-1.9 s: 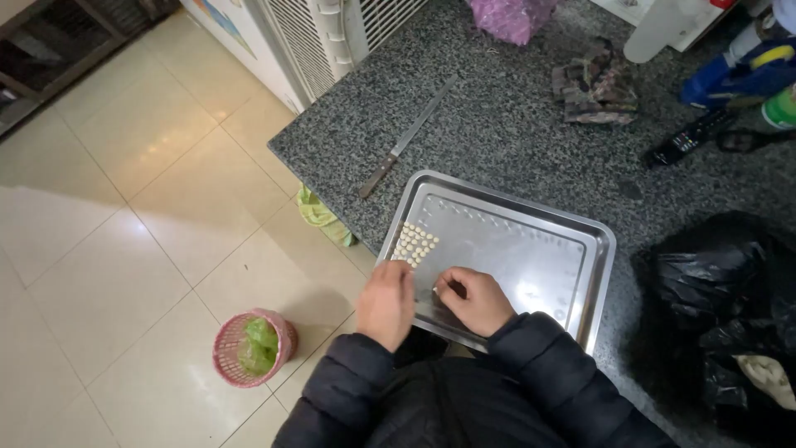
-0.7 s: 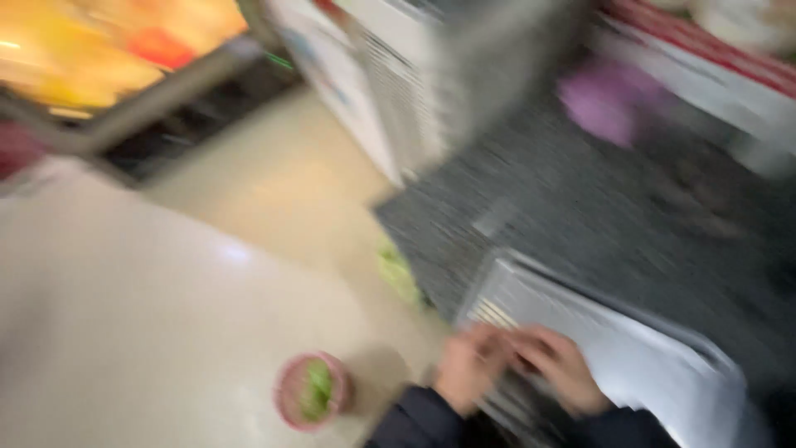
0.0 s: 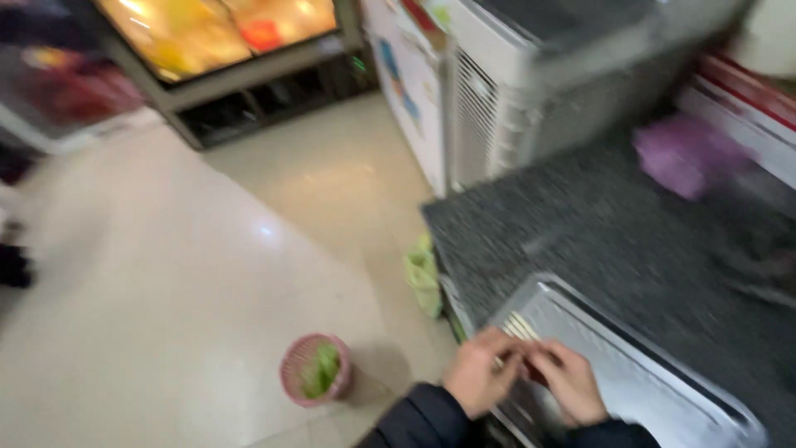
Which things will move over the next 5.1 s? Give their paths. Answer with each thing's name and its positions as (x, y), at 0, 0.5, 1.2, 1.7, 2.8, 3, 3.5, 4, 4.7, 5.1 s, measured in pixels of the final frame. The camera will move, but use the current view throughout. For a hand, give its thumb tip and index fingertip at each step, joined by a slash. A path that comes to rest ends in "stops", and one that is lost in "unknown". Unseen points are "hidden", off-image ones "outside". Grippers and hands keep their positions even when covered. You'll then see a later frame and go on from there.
left hand: (517, 354)/(528, 354) (540, 370)/(545, 366) (543, 373)/(547, 369) (544, 376)/(545, 367) (547, 379)/(548, 376) stops
right hand: (530, 354)/(522, 349) (546, 375)/(542, 367) (547, 373)/(542, 367) (549, 373)/(547, 363) (555, 381)/(550, 368) (554, 379)/(546, 376) (554, 378)/(547, 371) (552, 380)/(550, 380) (548, 385)/(545, 381) (555, 382)/(549, 383)

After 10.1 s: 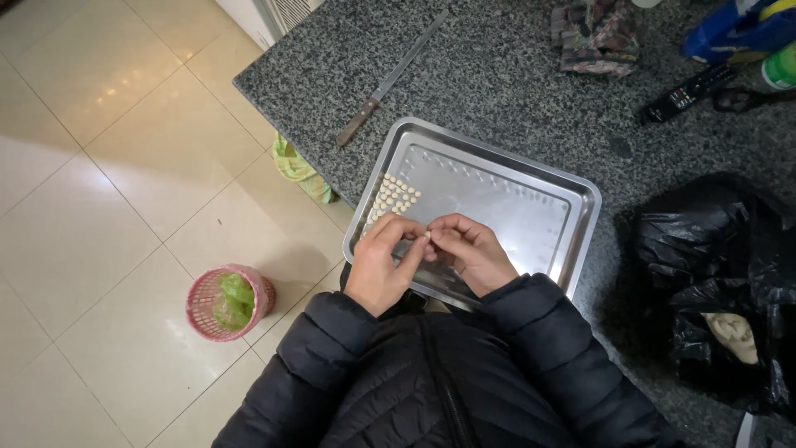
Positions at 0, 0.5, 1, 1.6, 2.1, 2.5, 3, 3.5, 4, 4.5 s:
small white dough piece: (428, 234) (428, 234) (427, 234) (429, 236) (425, 237) (376, 227) hidden hidden hidden hidden
left hand: (424, 236)/(424, 234) (424, 237)/(424, 234) (422, 238)/(422, 237) (427, 241)/(427, 236) (423, 239)/(424, 232) (374, 231)/(374, 226) (368, 215)/(368, 212) (368, 215)/(369, 212) (363, 214)/(367, 209) (405, 239)/(410, 234)
right hand: (434, 233)/(428, 230) (432, 235)/(428, 227) (430, 238)/(427, 226) (436, 233)/(428, 228) (430, 236)/(425, 227) (433, 236)/(427, 235) (440, 235)/(433, 236) (444, 233)/(437, 234) (458, 237)/(457, 232) (439, 251)/(442, 243)

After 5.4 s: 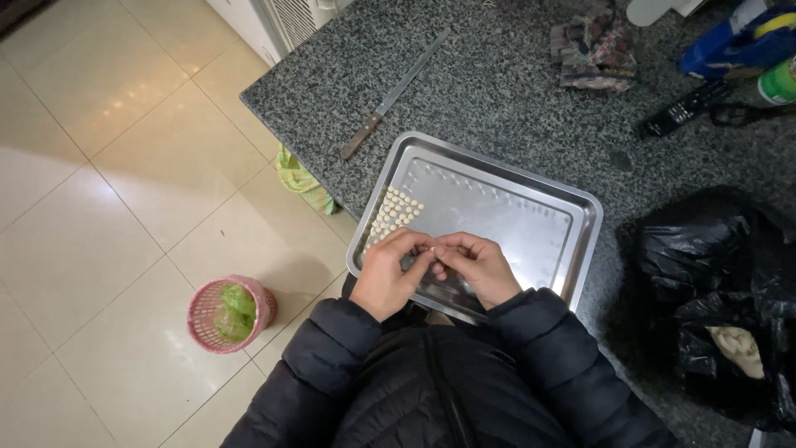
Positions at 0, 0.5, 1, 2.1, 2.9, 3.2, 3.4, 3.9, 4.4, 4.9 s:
small white dough piece: (432, 249) (433, 248) (438, 247) (415, 246) (414, 249) (423, 247) (430, 246) (431, 245) (434, 246) (429, 244)
left hand: (430, 251)/(436, 242) (430, 248)/(437, 242) (436, 251)/(438, 243) (414, 249)/(415, 244) (409, 249)/(419, 242) (415, 245)/(422, 238) (425, 247)/(434, 241) (429, 248)/(433, 241) (429, 249)/(437, 244) (421, 242)/(428, 243)
right hand: (435, 250)/(429, 244) (436, 251)/(430, 246) (438, 252)/(435, 233) (460, 265)/(463, 259) (472, 254)/(477, 238) (452, 241)/(446, 234) (433, 246)/(429, 240) (436, 247)/(431, 241) (438, 249)/(434, 245) (440, 245)/(430, 240)

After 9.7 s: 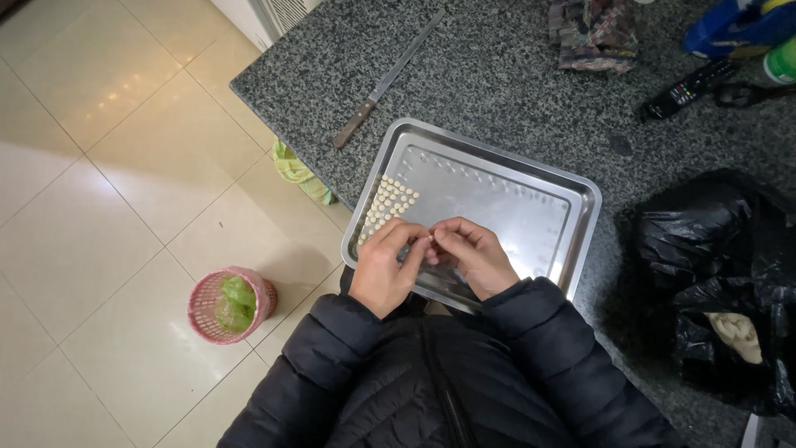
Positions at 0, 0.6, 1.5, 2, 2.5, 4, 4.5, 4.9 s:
small white dough piece: (432, 235) (430, 237) (426, 237) (429, 235) (432, 239) (424, 193) stops
left hand: (423, 237)/(429, 235) (425, 239)/(428, 237) (422, 239)/(426, 234) (423, 239)/(424, 235) (428, 243)/(431, 237) (420, 197)/(421, 193) stops
right hand: (437, 233)/(429, 234) (434, 237)/(429, 234) (432, 236)/(428, 232) (434, 238)/(432, 230) (437, 234)/(431, 228) (462, 245)/(466, 233) (460, 239)/(460, 227) (472, 239)/(473, 236)

